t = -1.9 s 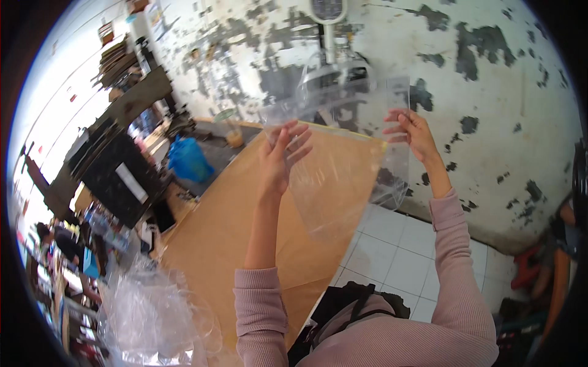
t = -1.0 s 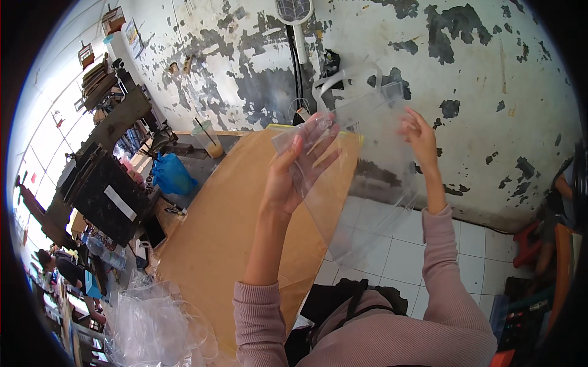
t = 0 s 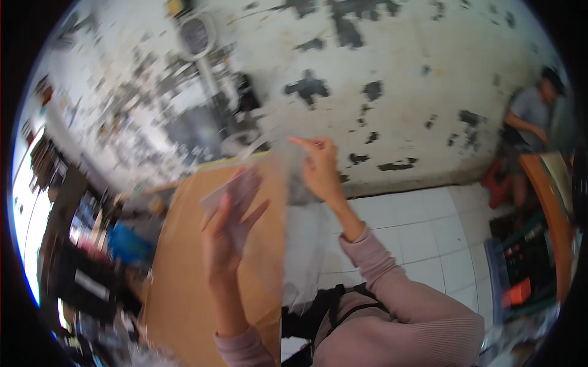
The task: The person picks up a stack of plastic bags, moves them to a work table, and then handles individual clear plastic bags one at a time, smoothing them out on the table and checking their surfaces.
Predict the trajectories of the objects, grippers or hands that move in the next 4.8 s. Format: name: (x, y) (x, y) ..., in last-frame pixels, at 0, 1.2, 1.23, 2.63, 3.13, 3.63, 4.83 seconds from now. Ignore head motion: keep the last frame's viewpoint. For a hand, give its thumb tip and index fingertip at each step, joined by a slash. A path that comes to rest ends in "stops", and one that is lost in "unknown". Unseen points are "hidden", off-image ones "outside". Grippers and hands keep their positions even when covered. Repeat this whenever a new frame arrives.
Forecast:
clear plastic bag with handles: (280, 225) (368, 226) (373, 226) (348, 232) (328, 226) (394, 240) (425, 265)
left hand: (224, 193)/(240, 169) (301, 195)/(308, 178) (305, 196)/(313, 179) (314, 189)/(329, 173) (376, 257)/(373, 189) (340, 193)/(316, 173) (387, 212)/(388, 208)
right hand: (309, 158)/(295, 136) (441, 162)/(448, 153) (445, 161)/(452, 150) (354, 205)/(341, 182) (384, 238)/(377, 191) (456, 208)/(444, 200) (513, 281)/(516, 275)

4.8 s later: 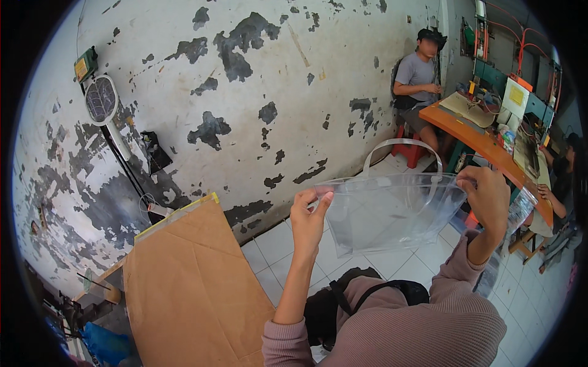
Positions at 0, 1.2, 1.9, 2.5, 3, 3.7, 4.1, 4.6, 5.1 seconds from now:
clear plastic bag with handles: (386, 213) (391, 220) (390, 219) (386, 218) (382, 217) (376, 220) (366, 228) (345, 233) (371, 219)
left hand: (331, 192)/(329, 191) (329, 198)/(322, 195) (321, 198)/(319, 196) (319, 198)/(315, 196) (313, 198)/(310, 196) (311, 195)/(314, 195) (318, 198)/(321, 198) (310, 198)/(313, 197) (299, 190)/(284, 178)
right hand: (463, 180)/(463, 176) (460, 190)/(461, 186) (458, 188)/(457, 183) (454, 182)/(453, 178) (448, 182)/(447, 178) (436, 186)/(439, 178) (397, 179)/(388, 136) (366, 214)/(348, 171) (365, 156)/(348, 116)

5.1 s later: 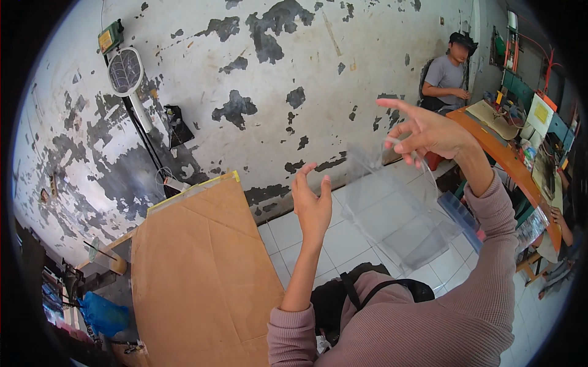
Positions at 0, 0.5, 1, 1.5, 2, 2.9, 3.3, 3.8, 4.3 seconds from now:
clear plastic bag with handles: (397, 213) (385, 210) (383, 200) (376, 197) (372, 171) (374, 180) (373, 177) (393, 175) (409, 181)
left hand: (326, 176)/(312, 163) (341, 188)/(336, 179) (338, 192)/(333, 182) (334, 198)/(329, 189) (322, 196)/(305, 182) (332, 150)/(327, 149) (328, 146)/(321, 148) (323, 146)/(326, 147) (343, 151)/(347, 151)
right hand: (400, 149)/(384, 108) (388, 136)/(392, 109) (388, 120)/(387, 113) (379, 134)/(374, 118) (368, 122)/(344, 114) (451, 144)/(450, 144) (459, 140)/(457, 136) (484, 133)/(478, 129) (505, 139)/(503, 133)

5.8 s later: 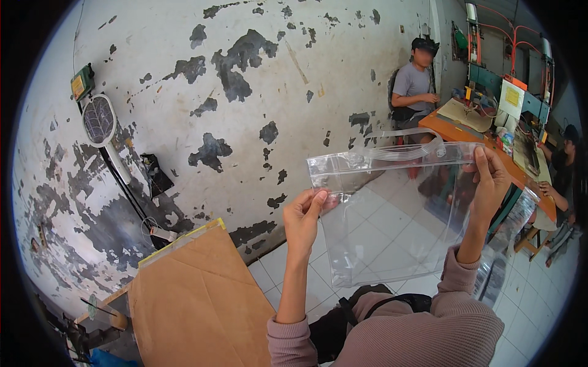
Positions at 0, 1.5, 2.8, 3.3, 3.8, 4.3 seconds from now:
clear plastic bag with handles: (393, 211) (382, 230) (387, 227) (446, 154) (454, 151) (451, 162)
left hand: (323, 190)/(327, 189) (337, 208)/(326, 199) (346, 210)/(345, 203) (249, 253)/(243, 244) (239, 258)/(243, 256) (238, 261)/(242, 257)
right hand: (480, 147)/(476, 142) (427, 202)/(429, 199) (429, 200)/(430, 195) (462, 117)/(463, 116) (471, 114)/(472, 112) (467, 125)/(468, 123)

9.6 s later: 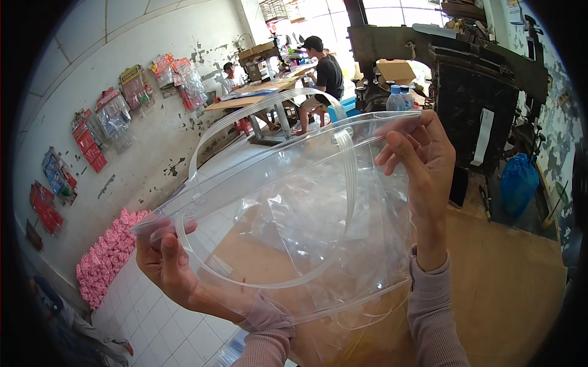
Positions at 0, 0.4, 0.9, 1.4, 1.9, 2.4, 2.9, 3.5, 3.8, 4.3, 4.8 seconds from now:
clear plastic bag with handles: (305, 222) (303, 222) (296, 223) (299, 223) (299, 222) (297, 222) (296, 222) (295, 220) (293, 222) (293, 223) (290, 235)
left hand: (164, 234)/(163, 220) (162, 236)/(159, 221) (162, 240)/(159, 224) (176, 234)/(169, 220) (178, 234)/(170, 220) (178, 232)/(171, 218) (181, 230)/(177, 219) (179, 232)/(174, 219) (177, 233)/(172, 221) (175, 234)/(169, 218) (180, 180)/(182, 170)
right hand: (393, 130)/(397, 125) (392, 130)/(396, 125) (390, 130)/(394, 125) (396, 139)/(417, 113) (402, 161)/(381, 152) (389, 168)/(371, 154) (387, 171)/(366, 159) (390, 166)/(361, 134) (378, 182)/(353, 142) (391, 168)/(374, 129) (280, 105)/(291, 91)

